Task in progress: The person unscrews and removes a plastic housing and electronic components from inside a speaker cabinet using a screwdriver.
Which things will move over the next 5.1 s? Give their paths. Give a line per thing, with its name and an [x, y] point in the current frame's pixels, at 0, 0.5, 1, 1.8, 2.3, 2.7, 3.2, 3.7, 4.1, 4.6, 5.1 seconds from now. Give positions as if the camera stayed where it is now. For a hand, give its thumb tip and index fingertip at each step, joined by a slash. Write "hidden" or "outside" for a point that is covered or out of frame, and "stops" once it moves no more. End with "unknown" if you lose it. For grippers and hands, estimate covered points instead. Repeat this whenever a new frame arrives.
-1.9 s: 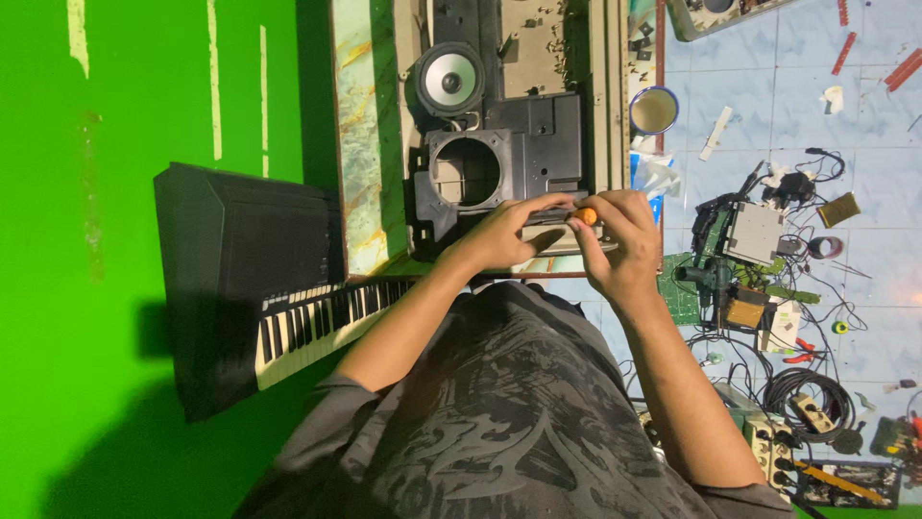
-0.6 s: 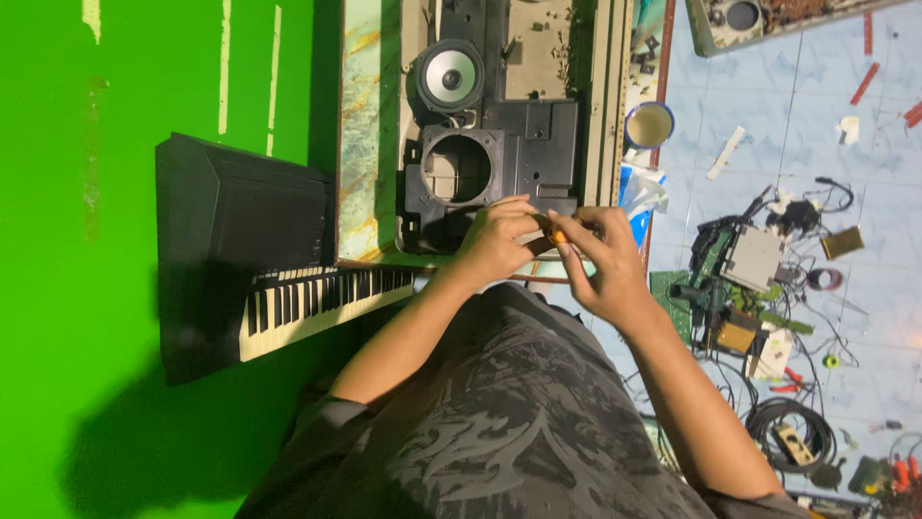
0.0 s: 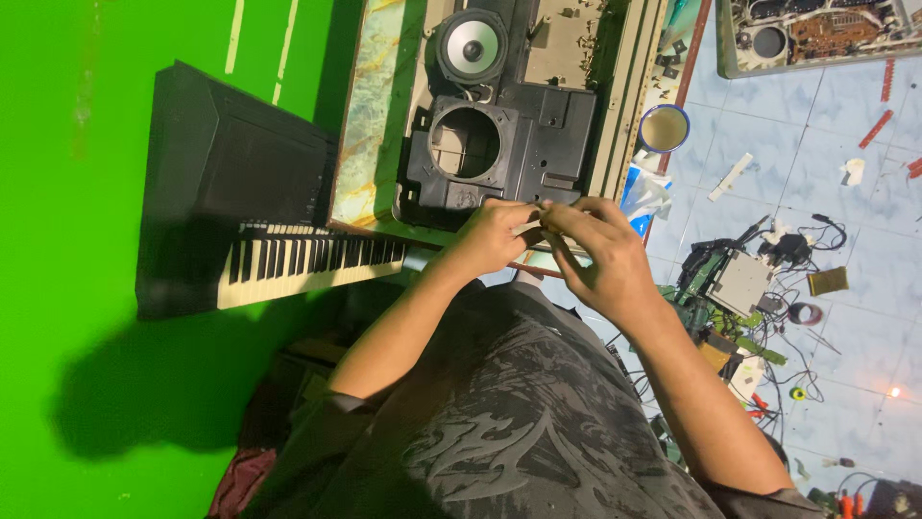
orange-handled screwdriver: [549, 221] [561, 218] [563, 216] [557, 212] [558, 211] [561, 213] [553, 210] [564, 211] [562, 208] [564, 214] [575, 215]
left hand: [530, 233]/[546, 217] [553, 232]/[564, 203] [555, 231]/[563, 211] [557, 228]/[561, 203] [556, 229]/[564, 211] [551, 227]/[560, 203] [555, 225]/[556, 194] [561, 225]/[561, 198] [562, 223]/[559, 197] [557, 222]/[563, 197] [557, 224]/[576, 204]
right hand: [550, 239]/[545, 212] [562, 235]/[555, 208] [562, 223]/[566, 191] [553, 227]/[559, 189] [563, 231]/[551, 191] [560, 247]/[546, 215] [550, 224]/[567, 191] [553, 220]/[567, 197] [552, 220]/[568, 197] [566, 226]/[566, 198] [574, 228]/[570, 167]

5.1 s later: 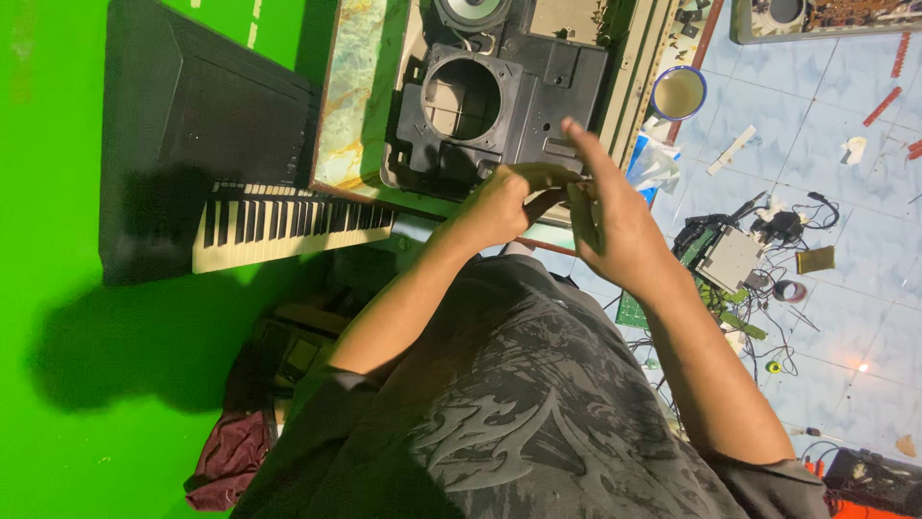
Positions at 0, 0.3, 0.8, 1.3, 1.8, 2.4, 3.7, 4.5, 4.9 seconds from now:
orange-handled screwdriver: [578, 186] [573, 184] [568, 184] [595, 179] [595, 185] [591, 186] [615, 194] stops
left hand: [554, 196]/[575, 175] [560, 196]/[567, 166] [559, 200]/[567, 165] [523, 192]/[525, 179] [523, 186]/[517, 193] [523, 183]/[516, 187] [525, 188]/[518, 196] [513, 192]/[514, 200] [522, 192]/[518, 197]
right hand: [575, 200]/[577, 131] [562, 192]/[582, 168] [558, 191]/[571, 165] [587, 186]/[599, 159] [588, 192]/[602, 169] [581, 191]/[597, 171] [604, 197]/[619, 179] [608, 195]/[620, 179] [601, 201]/[615, 183]

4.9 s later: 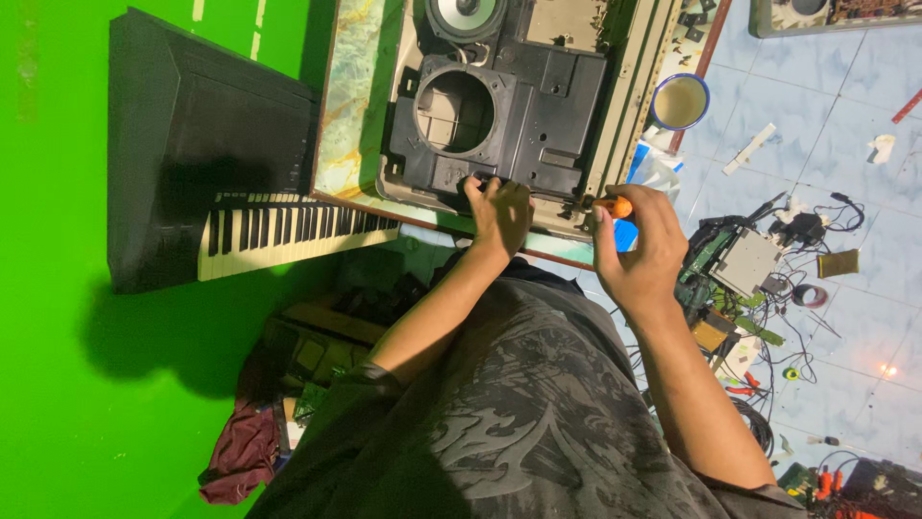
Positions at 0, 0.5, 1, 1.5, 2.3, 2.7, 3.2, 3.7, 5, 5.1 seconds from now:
orange-handled screwdriver: [611, 205] [607, 195] [667, 44] outside [773, 50] [672, 156] [586, 189] [537, 180] [537, 189] [537, 190]
left hand: [526, 196]/[521, 201] [548, 196]/[548, 181] [617, 55]/[621, 60] outside [609, 25]/[605, 23] [548, 96]/[556, 84] [490, 135]/[493, 120] [469, 169]/[479, 139] [458, 171]/[476, 130] [455, 170]/[476, 130]
right hand: [601, 208]/[615, 191] [585, 203]/[586, 186] [634, 60]/[638, 54] outside [746, 31]/[754, 22] [640, 145]/[653, 135] [561, 188]/[572, 172] [527, 185]/[533, 168] [524, 194]/[530, 179] [524, 195]/[530, 179]

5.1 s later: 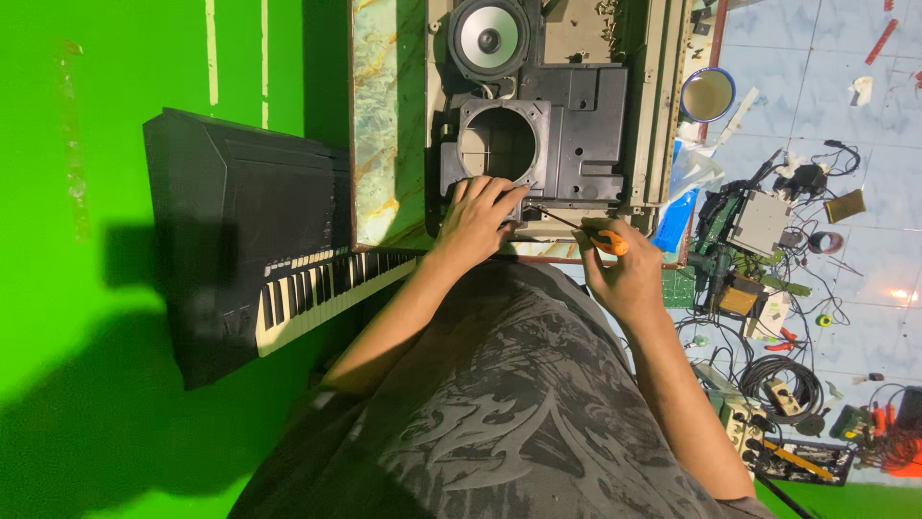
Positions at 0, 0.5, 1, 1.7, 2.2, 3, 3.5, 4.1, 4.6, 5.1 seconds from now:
orange-handled screwdriver: [599, 238] [594, 239] [548, 232] [560, 205] [556, 197] [524, 229] [535, 217] [533, 236] [552, 239] [581, 231]
left hand: [507, 227]/[524, 188] [504, 227]/[524, 189] [545, 235]/[565, 204] [557, 218]/[560, 202] [568, 207]/[559, 187] [535, 250]/[545, 175] [548, 234]/[553, 161] [531, 255]/[546, 213] [540, 255]/[565, 223] [576, 250]/[584, 218]
right hand: [586, 244]/[590, 229] [584, 247]/[588, 228] [546, 245]/[547, 224] [549, 225]/[568, 188] [552, 209]/[578, 180] [532, 245]/[514, 218] [534, 227]/[552, 207] [546, 254]/[538, 223] [545, 250]/[546, 229] [569, 238]/[583, 226]

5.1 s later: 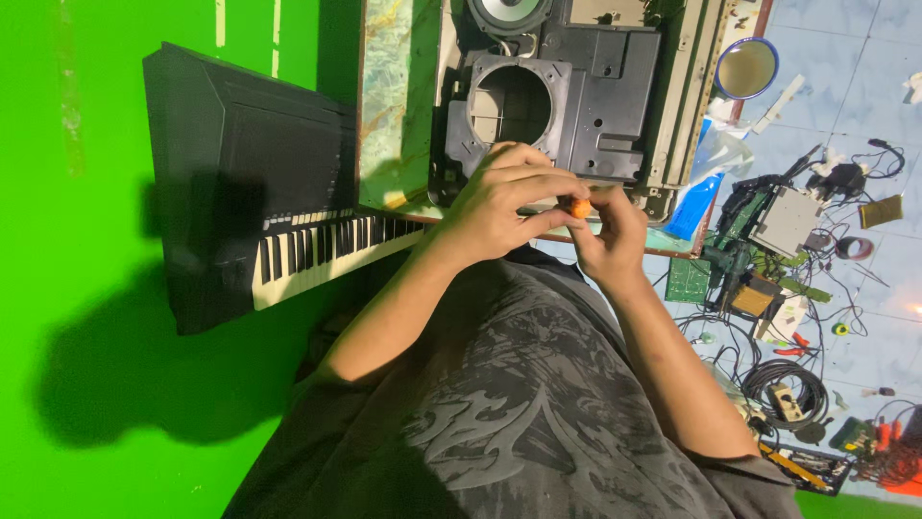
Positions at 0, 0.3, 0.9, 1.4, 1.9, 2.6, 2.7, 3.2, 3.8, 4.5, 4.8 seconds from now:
orange-handled screwdriver: [576, 206] [563, 210] [530, 209] [533, 200] [554, 196] [572, 199] [566, 204] [574, 205] [554, 202] [556, 192] [572, 199]
left hand: [568, 224]/[579, 191] [572, 226]/[585, 194] [538, 226]/[546, 194] [530, 213]/[546, 182] [551, 209]/[562, 178] [570, 221]/[582, 187] [569, 222]/[567, 191] [570, 219]/[574, 176] [540, 216]/[563, 192] [547, 200]/[546, 193] [553, 201]/[564, 185]
right hand: [565, 213]/[580, 202] [563, 216]/[569, 194] [536, 216]/[531, 190] [541, 205]/[540, 175] [552, 210]/[552, 184] [560, 213]/[565, 179] [557, 222]/[567, 172] [555, 223]/[589, 192] [562, 227]/[566, 188] [577, 231]/[560, 194] [580, 222]/[581, 175]

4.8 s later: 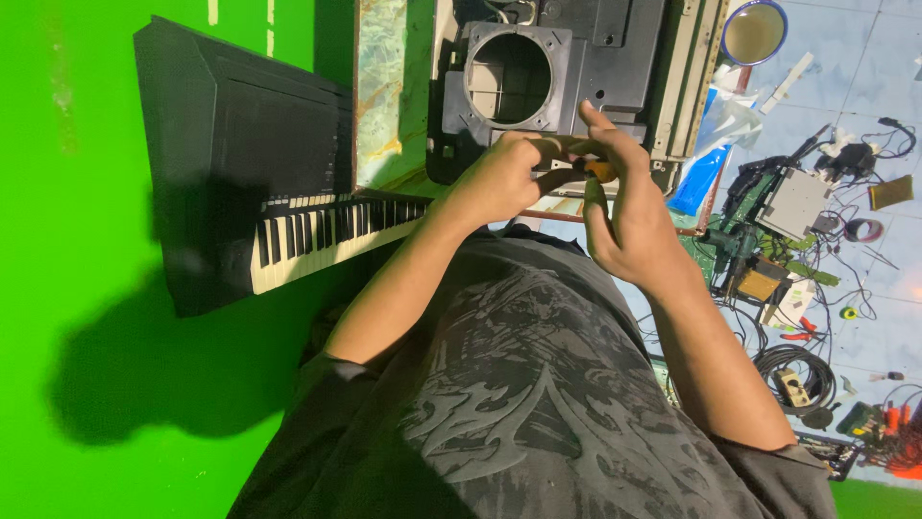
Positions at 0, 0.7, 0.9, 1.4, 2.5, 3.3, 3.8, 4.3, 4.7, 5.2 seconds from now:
orange-handled screwdriver: [592, 167] [583, 178] [601, 170] [647, 176] [643, 195] [645, 176] [729, 36] outside outside outside
left hand: [568, 174]/[579, 158] [531, 176]/[560, 106] [507, 163]/[530, 116] [531, 178]/[538, 142] [494, 146]/[516, 127] [579, 42]/[590, 42] outside outside outside outside
right hand: [599, 193]/[604, 138] [573, 184]/[569, 156] [596, 180]/[597, 149] [632, 180]/[635, 156] [562, 149]/[554, 154] [644, 81]/[658, 48] outside outside outside outside

